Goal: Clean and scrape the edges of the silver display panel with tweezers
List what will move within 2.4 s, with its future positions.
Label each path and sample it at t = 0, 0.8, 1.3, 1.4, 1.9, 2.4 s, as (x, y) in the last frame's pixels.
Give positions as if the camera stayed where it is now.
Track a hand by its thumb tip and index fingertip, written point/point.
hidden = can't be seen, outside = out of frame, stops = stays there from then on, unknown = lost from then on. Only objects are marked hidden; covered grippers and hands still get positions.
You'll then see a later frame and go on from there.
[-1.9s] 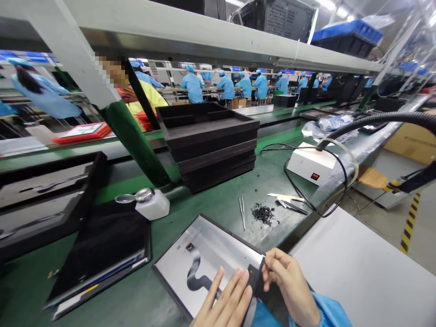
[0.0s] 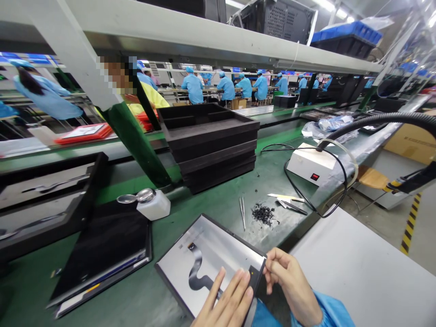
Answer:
left hand: (244, 323)/(250, 292) (240, 313)/(252, 291) (244, 321)/(254, 292) outside/(255, 292) outside/(254, 289) (240, 318)/(254, 287)
right hand: (261, 259)/(265, 268) (263, 260)/(267, 272) (268, 267)/(268, 272) (270, 267)/(269, 272) (268, 266)/(268, 269) (283, 242)/(281, 228)

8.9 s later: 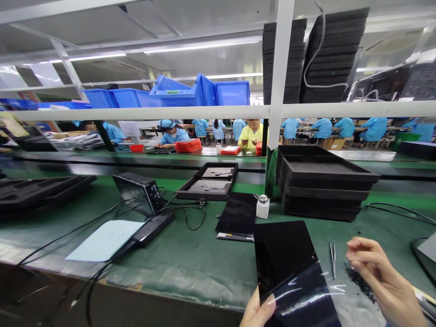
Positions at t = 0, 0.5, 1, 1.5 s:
left hand: (271, 295)/(278, 276) (268, 296)/(271, 273) (273, 284)/(271, 264) (277, 277)/(268, 259)
right hand: (353, 261)/(349, 263) (350, 261)/(347, 262) (297, 234)/(301, 244) (262, 205)/(267, 213)

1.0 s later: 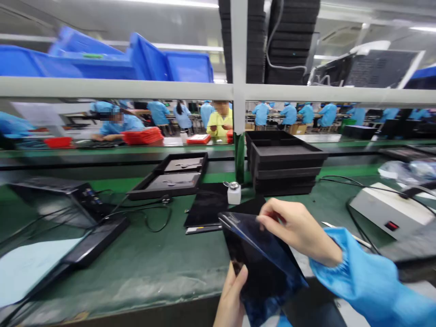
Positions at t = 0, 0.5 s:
right hand: (260, 216)/(264, 225) (226, 194)/(231, 202)

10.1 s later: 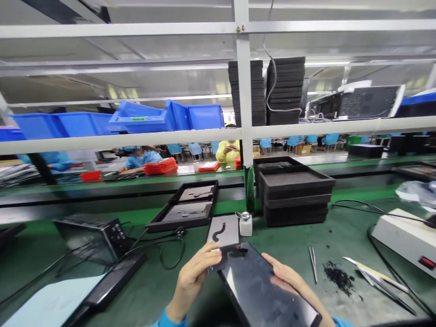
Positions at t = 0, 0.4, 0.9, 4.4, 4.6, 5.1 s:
silver display panel with ribbon cable: (266, 291) (280, 294) (287, 305) (282, 313) (283, 312) (283, 307)
left hand: (212, 264)/(221, 262) (245, 267)/(254, 269) (269, 302)/(266, 282) (269, 302)/(279, 297) (268, 314)/(281, 302) (268, 317)/(281, 304)
right hand: (276, 262)/(262, 255) (309, 292)/(301, 273) (314, 291)/(305, 280) outside outside outside

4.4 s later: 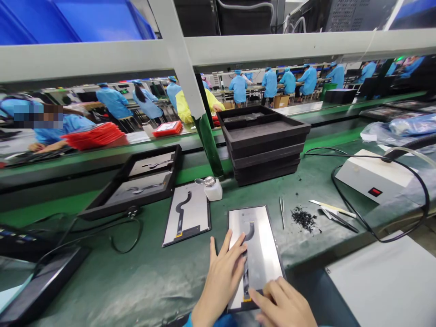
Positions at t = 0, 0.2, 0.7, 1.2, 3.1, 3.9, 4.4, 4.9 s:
small white wiping cloth: (330, 214) (330, 214) (330, 214) (330, 214) (328, 210) (292, 284) (290, 276) (287, 268)
left hand: (238, 257)/(248, 250) (235, 270)/(249, 256) (235, 273)/(249, 258) (243, 267)/(249, 255) (291, 302)/(284, 268) unknown
right hand: (249, 320)/(246, 291) (241, 302)/(243, 277) (237, 314)/(243, 278) (241, 308)/(244, 281) (333, 208)/(327, 206) (303, 278)/(293, 279) unknown

